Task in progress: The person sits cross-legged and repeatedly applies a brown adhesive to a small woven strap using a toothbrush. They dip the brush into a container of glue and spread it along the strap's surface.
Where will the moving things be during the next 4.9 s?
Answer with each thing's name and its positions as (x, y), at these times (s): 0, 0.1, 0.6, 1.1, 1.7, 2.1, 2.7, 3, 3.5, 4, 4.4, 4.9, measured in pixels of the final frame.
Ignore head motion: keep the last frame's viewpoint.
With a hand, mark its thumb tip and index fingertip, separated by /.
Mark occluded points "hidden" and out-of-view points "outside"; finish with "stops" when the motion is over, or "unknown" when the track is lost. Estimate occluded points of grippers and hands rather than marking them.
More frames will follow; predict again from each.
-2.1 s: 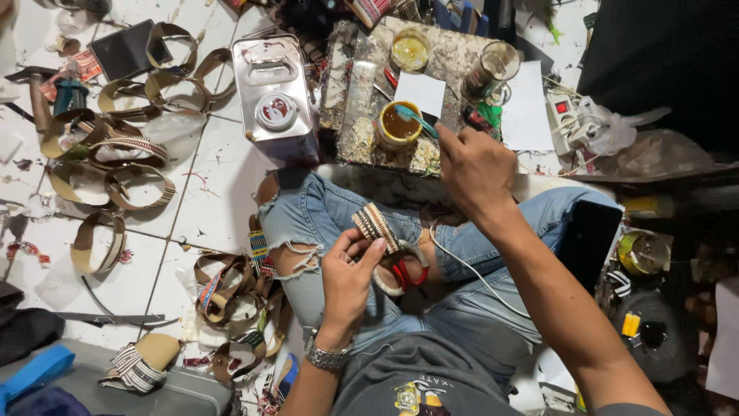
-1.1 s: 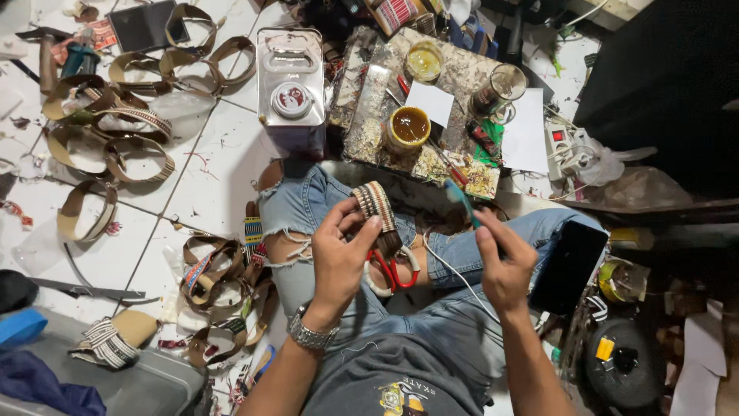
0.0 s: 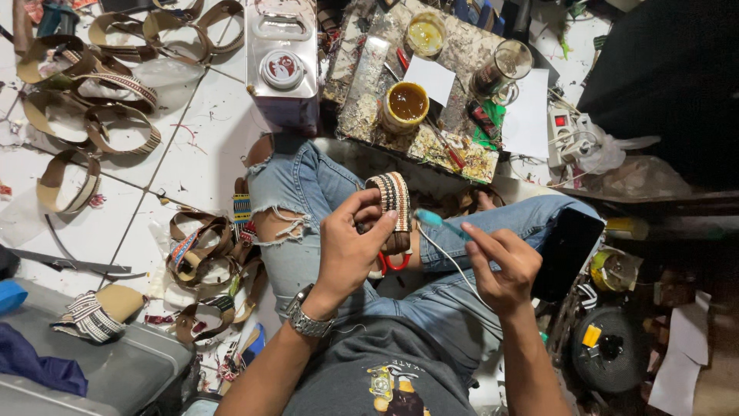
teal toothbrush: (455, 231) (452, 232) (453, 224) (456, 248) (474, 220) (470, 243) (482, 240) (442, 238) (501, 220) (464, 246) (450, 239) (453, 139)
black and cream woven strap loop: (391, 208) (393, 209) (395, 214) (388, 212) (419, 241) (412, 239) (402, 227) (393, 219) (422, 232) (412, 248) (398, 231) (372, 217)
left hand: (397, 211)/(384, 190) (397, 211)/(385, 191) (394, 218)/(384, 198) (388, 214)/(379, 193) (409, 266)/(414, 249) (396, 215)/(419, 218) (400, 217)/(400, 206) (381, 220)/(380, 206) (375, 232)/(399, 256) (402, 227)/(411, 245) (409, 234)/(403, 221) (382, 215)/(374, 209)
right hand: (469, 240)/(463, 226) (466, 242)/(460, 229) (465, 235)/(461, 220) (470, 253)/(460, 242) (489, 230)/(463, 240) (481, 263)/(458, 274) (463, 258)/(455, 265) (436, 252)/(426, 268) (457, 232)/(477, 244) (425, 256)/(451, 272) (415, 251)/(432, 262) (463, 158)/(461, 139)

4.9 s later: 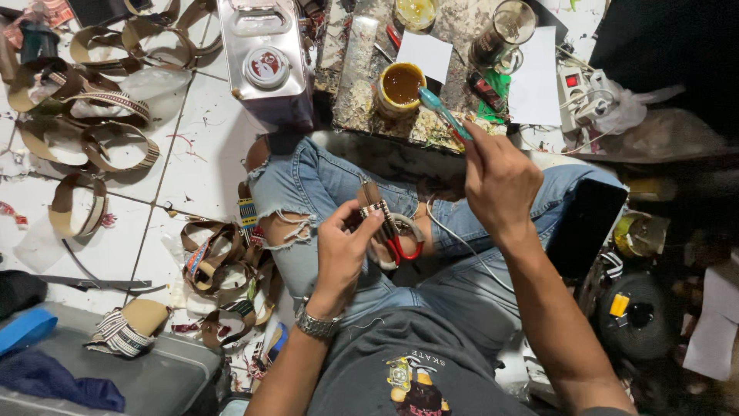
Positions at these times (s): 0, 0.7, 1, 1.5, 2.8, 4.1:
teal toothbrush: (454, 122) (450, 102) (455, 127) (494, 169) (460, 225) (450, 233)
black and cream woven strap loop: (376, 215) (361, 203) (361, 200) (371, 202) (397, 227) (394, 225)
left hand: (387, 212)/(378, 206) (365, 206)/(359, 202) (369, 203)/(362, 202) (384, 204)/(378, 204) (405, 224)/(390, 207) (391, 213)/(382, 204)
right hand: (466, 141)/(462, 121) (467, 121)/(457, 105) (470, 146)/(461, 130) (506, 192)/(497, 171) (471, 233)/(462, 217) (468, 240)/(458, 229)

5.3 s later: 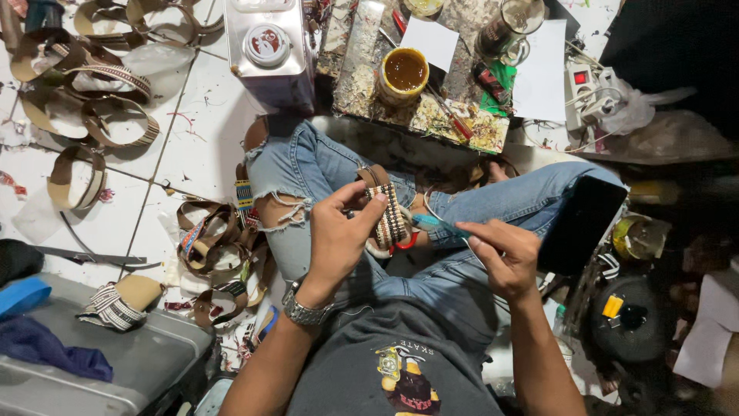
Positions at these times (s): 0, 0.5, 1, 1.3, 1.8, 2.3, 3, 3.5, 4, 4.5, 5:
teal toothbrush: (453, 230) (447, 229) (470, 235) (435, 217) (440, 166) (430, 81) (447, 117) (440, 202) (439, 206) (442, 212) (446, 212)
black and cream woven strap loop: (385, 208) (384, 209) (383, 205) (395, 205) (370, 203) (356, 203) (362, 195) (376, 198) (386, 204) (384, 204) (381, 206)
left hand: (382, 198)/(370, 185) (382, 196)/(374, 186) (384, 197)/(371, 181) (396, 209)/(392, 184) (373, 204)/(371, 196) (360, 200)/(358, 200) (360, 190)/(359, 191) (376, 189)/(373, 184) (385, 194)/(385, 188) (385, 195)/(385, 191) (379, 196)/(378, 190)
right hand: (470, 237)/(457, 226) (466, 236)/(456, 226) (476, 241)/(464, 230) (420, 234)/(420, 225) (456, 185)/(446, 171) (446, 97)/(437, 86) (460, 136)/(452, 118) (450, 210)/(440, 198) (448, 218)/(440, 204) (457, 219)/(451, 206) (460, 218)/(449, 206)

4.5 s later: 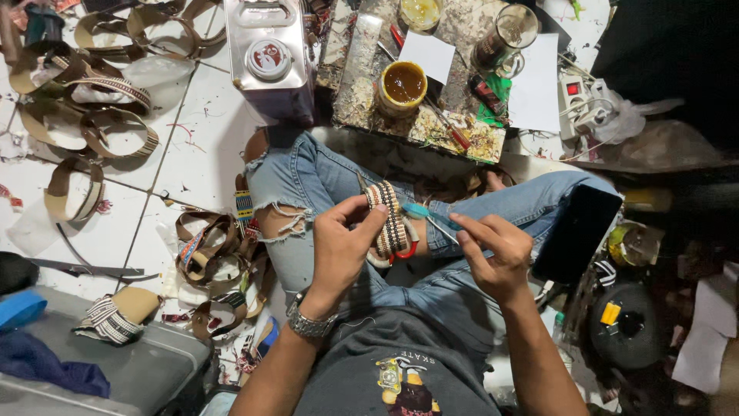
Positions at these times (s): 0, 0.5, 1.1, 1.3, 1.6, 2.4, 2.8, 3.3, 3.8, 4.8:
teal toothbrush: (443, 222) (448, 222) (446, 232) (456, 242) (429, 222) (446, 106) (436, 101) (448, 137) (432, 217) (438, 223)
black and cream woven strap loop: (387, 215) (383, 216) (384, 215) (379, 212) (391, 212) (369, 206) (370, 217) (367, 205) (387, 215) (381, 212)
left hand: (388, 206)/(388, 202) (382, 207)/(381, 201) (381, 204)/(379, 198) (380, 202)/(378, 193) (401, 218)/(388, 192) (378, 208)/(372, 206) (370, 208)/(367, 212) (365, 196)/(366, 201) (387, 198)/(386, 197) (380, 199)/(377, 196)
right hand: (458, 229)/(452, 216) (461, 229)/(451, 217) (459, 237)/(450, 227) (468, 244)/(457, 233) (411, 238)/(410, 219) (458, 125)/(456, 110) (451, 118)/(443, 106) (465, 161)/(455, 143) (437, 227)/(432, 212) (451, 231)/(444, 218)

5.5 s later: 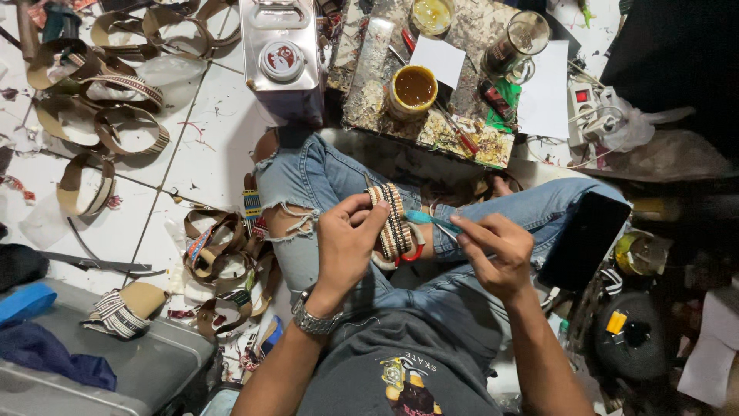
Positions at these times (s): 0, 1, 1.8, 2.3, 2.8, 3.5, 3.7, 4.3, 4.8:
teal toothbrush: (447, 224) (451, 236) (461, 241) (434, 218) (439, 226) (454, 223) (458, 236) (460, 239) (456, 234)
black and cream woven strap loop: (390, 220) (389, 218) (384, 212) (400, 203) (391, 209) (399, 215) stops
left hand: (386, 205)/(384, 203) (382, 199)/(384, 197) (381, 193)/(381, 189) (415, 216)/(406, 204) (396, 204)/(393, 196) (402, 214)/(397, 209) (399, 209)/(396, 205) (407, 207)/(403, 207) (407, 209)/(400, 209)
right hand: (458, 233)/(453, 219) (464, 245)/(457, 230) (472, 249)/(462, 233) (412, 232)/(414, 225) (445, 237)/(439, 223) (469, 231)/(465, 220) (469, 242)/(466, 231) (472, 247)/(467, 234) (469, 241)/(464, 228)

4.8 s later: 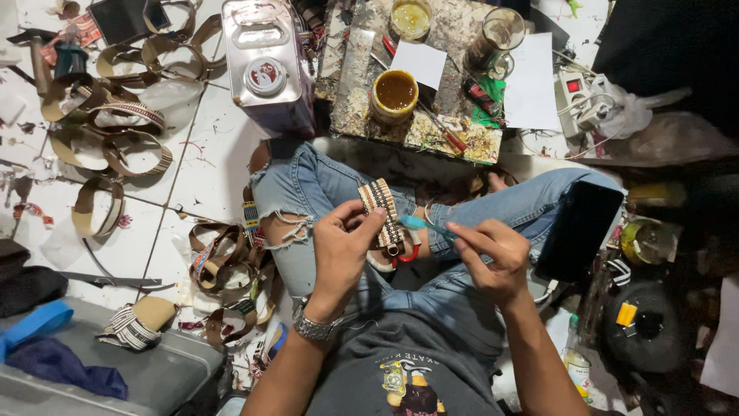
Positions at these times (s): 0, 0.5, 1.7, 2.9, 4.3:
teal toothbrush: (441, 231) (453, 241) (427, 122) (435, 218) (470, 230)
black and cream woven strap loop: (381, 214) (370, 208) (352, 200) (377, 209) (374, 206)
left hand: (390, 209)/(384, 210) (376, 203)/(371, 203) (356, 202)/(351, 196) (382, 209)/(379, 203) (375, 206)/(375, 191)
right hand: (455, 237)/(449, 225) (465, 250)/(459, 240) (447, 143)/(439, 132) (448, 229)/(443, 215) (481, 240)/(462, 232)

